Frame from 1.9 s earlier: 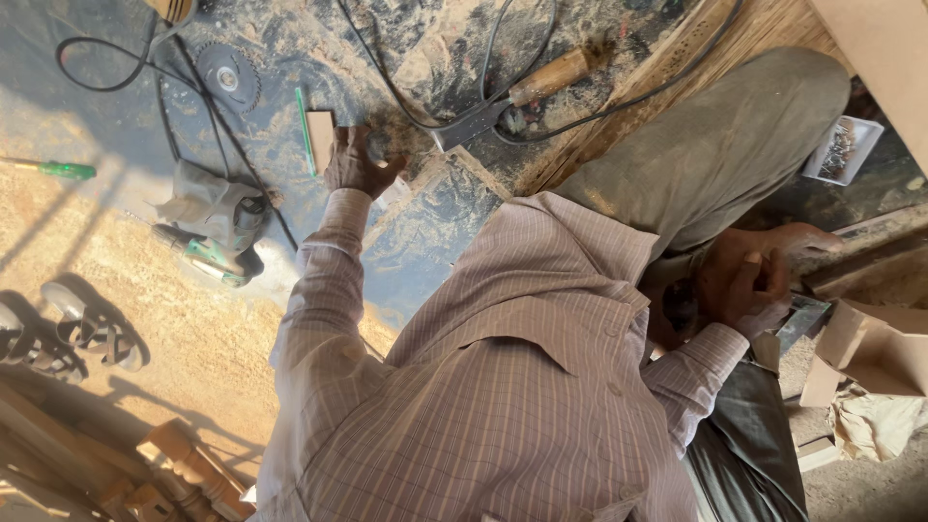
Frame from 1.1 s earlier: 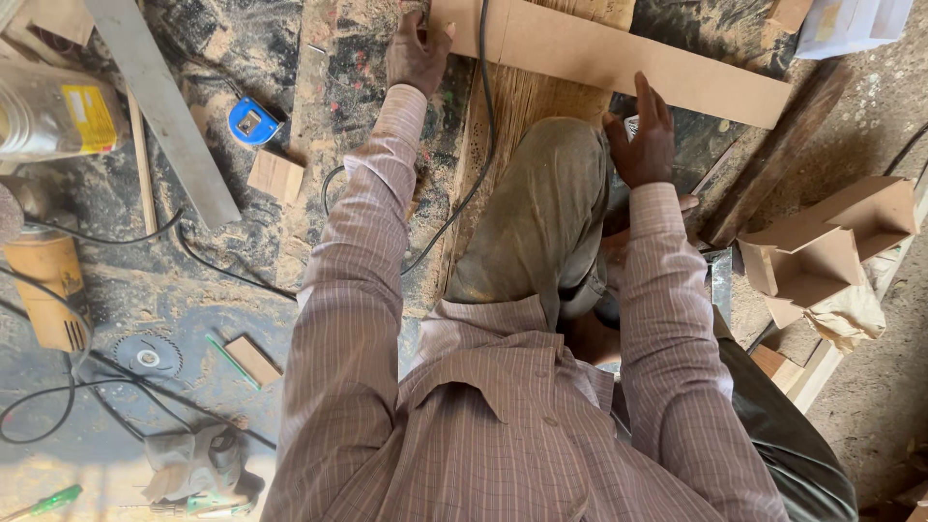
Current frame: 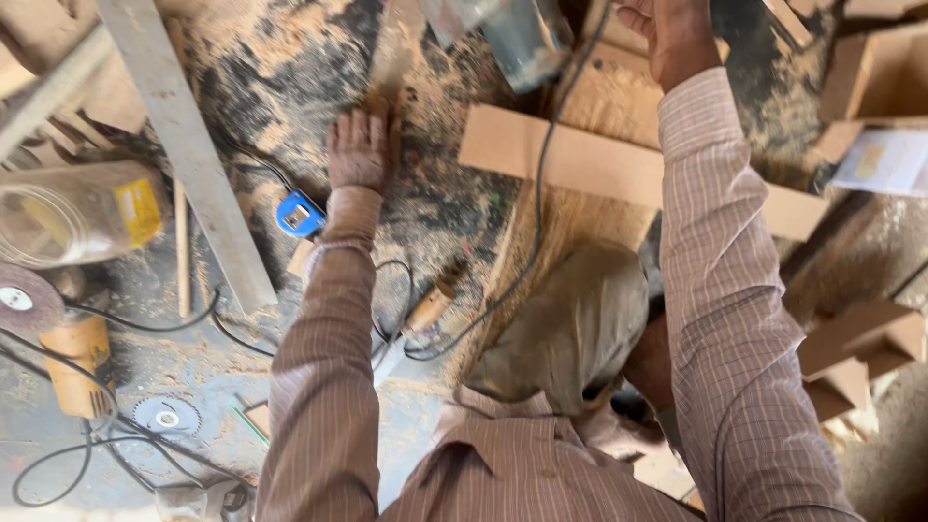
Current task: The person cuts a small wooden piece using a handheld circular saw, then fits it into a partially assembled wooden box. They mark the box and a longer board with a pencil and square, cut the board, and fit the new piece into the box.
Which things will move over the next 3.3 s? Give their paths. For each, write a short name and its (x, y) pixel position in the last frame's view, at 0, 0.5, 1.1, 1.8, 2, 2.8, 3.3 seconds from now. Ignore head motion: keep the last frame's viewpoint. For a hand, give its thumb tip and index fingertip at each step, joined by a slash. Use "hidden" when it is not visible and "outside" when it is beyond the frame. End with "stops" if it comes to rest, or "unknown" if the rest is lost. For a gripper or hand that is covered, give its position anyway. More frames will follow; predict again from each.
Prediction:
teal handheld circular saw: (508, 32) (521, 30) (467, 52) (658, 149) (673, 156) (635, 146) (642, 144)
long MDF strip: (635, 173) (635, 173) (635, 173) (635, 173) (565, 181) (748, 189) (632, 143)
left hand: (398, 119)/(386, 87) (407, 134)/(390, 111) (412, 122)/(395, 98) (424, 100)/(393, 66) (507, 129)/(486, 84) (518, 30)/(498, 10) (508, 47)/(495, 0)

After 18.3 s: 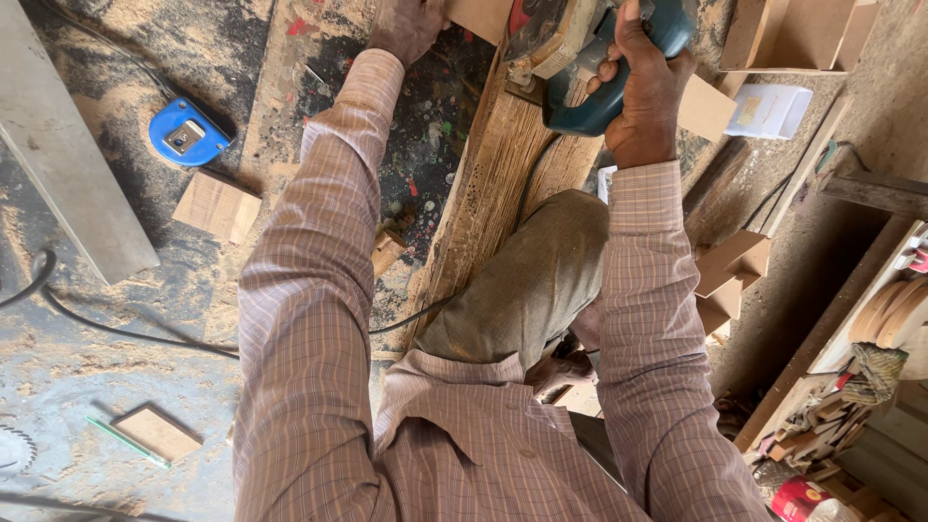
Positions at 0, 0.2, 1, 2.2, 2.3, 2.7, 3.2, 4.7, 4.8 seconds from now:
teal handheld circular saw: (592, 51) (596, 49) (715, 118) outside outside outside outside stops
small square MDF piece: hidden (476, 9) outside (318, 89) (315, 91) (306, 96) (284, 79) (568, 309) (557, 310)
right hand: (631, 14)/(627, 31) (634, 9)/(627, 28) (767, 81)/(732, 76) outside outside outside (617, 32)/(594, 18) (597, 323)/(575, 318) (596, 319)/(573, 318)

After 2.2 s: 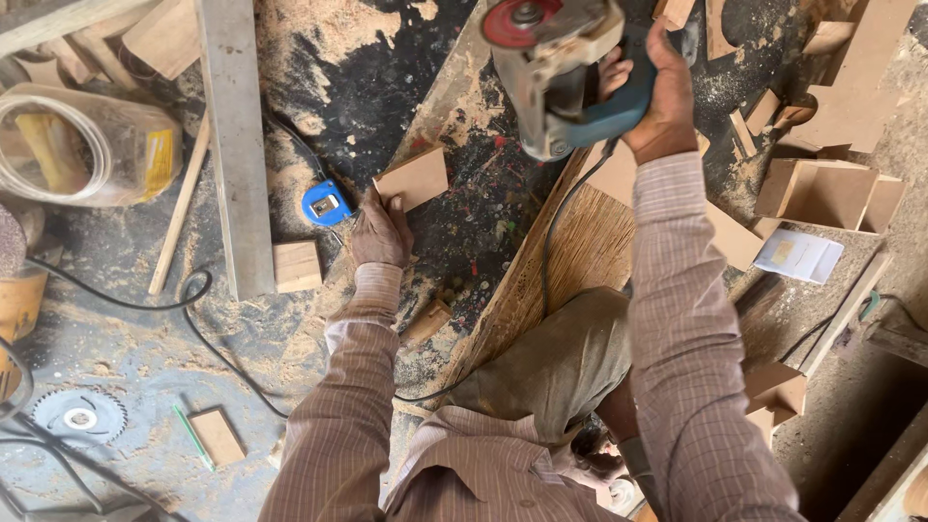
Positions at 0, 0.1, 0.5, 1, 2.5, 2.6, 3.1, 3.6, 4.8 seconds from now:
teal handheld circular saw: (566, 70) (571, 64) (567, 57) (583, 102) stops
small square MDF piece: (413, 180) (411, 181) (404, 184) (390, 170) (593, 404) (583, 403) (588, 381) (602, 379) (618, 366)
partially assembled wooden box: (776, 394) (776, 394) (776, 394) (776, 394) (776, 394) (776, 394) (708, 383) (697, 397) (681, 423)
left hand: (397, 200)/(372, 183) (393, 201)/(361, 178) (386, 205)/(347, 180) (373, 187)/(339, 162) (586, 394)/(609, 357) (579, 395)/(586, 375) (581, 388)/(583, 363) (595, 387)/(593, 366) (606, 370)/(594, 355)
right hand: (666, 18)/(630, 38) (665, 21)/(643, 27) (665, 19)/(649, 30) (662, 175)/(644, 161) (620, 424)/(599, 415) (620, 420)/(598, 415) (710, 378)/(750, 388) (678, 385)/(672, 389) (616, 406)/(639, 386)

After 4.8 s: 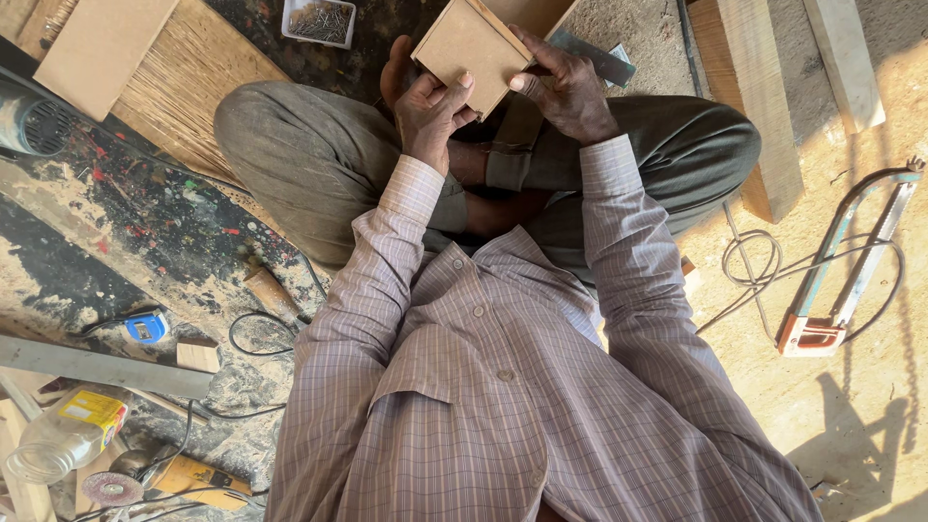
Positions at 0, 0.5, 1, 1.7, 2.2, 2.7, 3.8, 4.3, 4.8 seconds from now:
left hand: (467, 76)/(460, 75) (469, 69)/(451, 62) (486, 79)/(450, 60) (490, 84)/(450, 63) (478, 63)/(443, 54) (430, 25)/(440, 27) (477, 50)/(442, 35) (503, 92)/(443, 48) (497, 83)/(450, 65)
right hand: (508, 87)/(516, 27) (509, 81)/(509, 32) (509, 81)/(509, 41) (508, 88)/(510, 52) (508, 85)/(508, 45) stops

